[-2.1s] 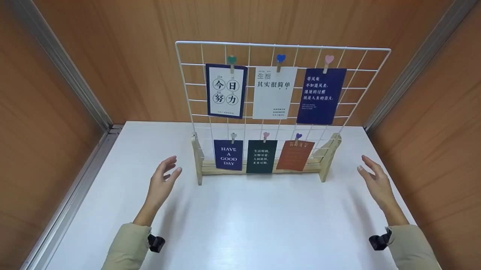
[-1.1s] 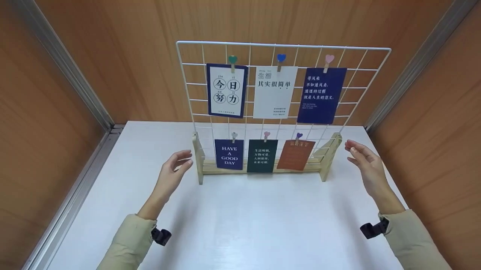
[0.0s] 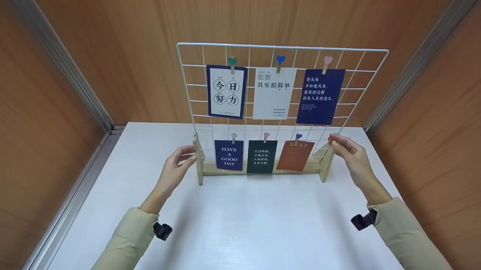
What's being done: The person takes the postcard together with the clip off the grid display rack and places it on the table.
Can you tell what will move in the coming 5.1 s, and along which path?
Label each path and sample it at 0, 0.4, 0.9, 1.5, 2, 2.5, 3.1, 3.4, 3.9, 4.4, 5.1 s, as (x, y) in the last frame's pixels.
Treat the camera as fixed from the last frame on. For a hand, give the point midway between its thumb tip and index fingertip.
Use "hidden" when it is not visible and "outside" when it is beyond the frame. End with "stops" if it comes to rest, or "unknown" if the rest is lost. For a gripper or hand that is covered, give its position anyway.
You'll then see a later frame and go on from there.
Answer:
left hand: (192, 151) (195, 149) (199, 148) (200, 139) (202, 133) (204, 129) (205, 122) (204, 118) (203, 112) (206, 110) (208, 111)
right hand: (329, 140) (323, 135) (314, 131) (305, 122) (296, 115) (283, 107) (264, 96) (256, 89) (245, 78) (237, 68) (233, 56)

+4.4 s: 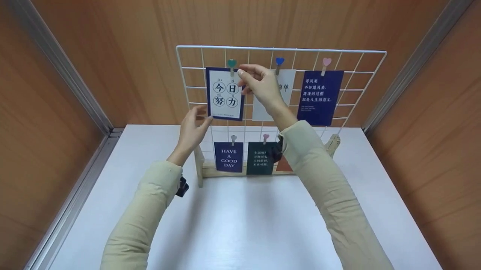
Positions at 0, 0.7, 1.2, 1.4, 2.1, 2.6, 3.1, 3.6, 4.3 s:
white postcard with navy border: (226, 94) (226, 94) (226, 94) (226, 94) (226, 94) (225, 95) (223, 97) (220, 102) (216, 111)
wooden clip with green heart: (232, 67) (232, 67) (232, 67) (232, 68) (232, 67) (231, 65) (235, 63) (255, 81) (272, 102)
left hand: (206, 112) (208, 113) (207, 114) (207, 114) (207, 115) (206, 115) (204, 118) (201, 123) (198, 131)
right hand: (236, 70) (232, 59) (229, 60) (229, 60) (227, 61) (227, 58) (231, 57) (248, 76) (268, 96)

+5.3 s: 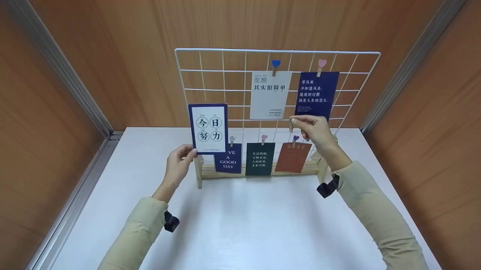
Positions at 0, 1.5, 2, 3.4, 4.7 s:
white postcard with navy border: (208, 129) (205, 150) (201, 158) (181, 180) (168, 192)
wooden clip with green heart: (292, 125) (309, 154) (317, 162) (336, 180) (351, 195)
left hand: (193, 149) (190, 170) (187, 178) (167, 201) (153, 212)
right hand: (288, 120) (306, 150) (313, 157) (333, 176) (348, 190)

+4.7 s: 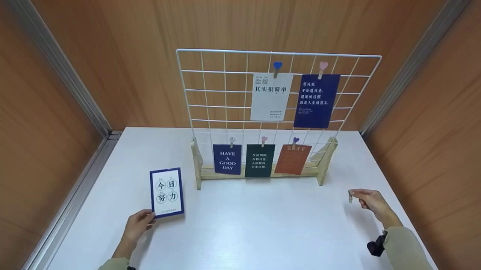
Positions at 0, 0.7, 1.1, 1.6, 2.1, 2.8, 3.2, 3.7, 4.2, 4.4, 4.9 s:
white postcard with navy border: (167, 193) (161, 198) (155, 201) (150, 205) (149, 208) stops
wooden clip with green heart: (350, 197) (360, 204) (364, 207) (366, 210) stops
left hand: (152, 213) (144, 218) (138, 221) (132, 225) (129, 226) (129, 226) (125, 227) (134, 209) (155, 196) (160, 193) (174, 189)
right hand: (348, 192) (357, 200) (359, 203) (361, 207) (364, 207) (364, 208) (367, 210) (369, 200) (364, 190) (362, 187) (352, 182)

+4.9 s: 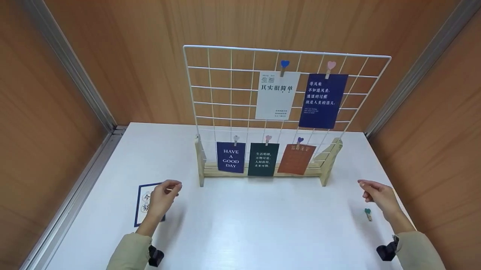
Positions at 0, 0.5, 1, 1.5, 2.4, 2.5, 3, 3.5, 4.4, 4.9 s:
left hand: (177, 185) (188, 183) (198, 182) (204, 182) (218, 180) (218, 179) (221, 173) (227, 166) (229, 152) (233, 141)
right hand: (356, 184) (344, 180) (333, 178) (326, 178) (312, 173) (312, 173) (311, 168) (308, 159) (314, 136) (317, 127)

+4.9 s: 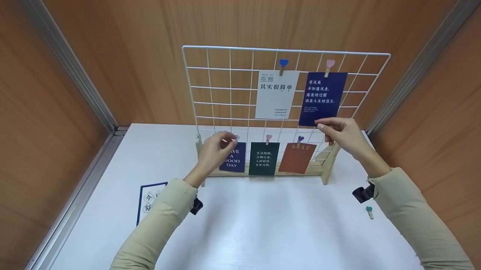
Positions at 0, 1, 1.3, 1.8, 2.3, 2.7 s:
left hand: (233, 140) (241, 126) (245, 123) (248, 117) (250, 114) (252, 113)
right hand: (316, 125) (314, 112) (311, 105) (302, 99) (298, 86) (291, 75)

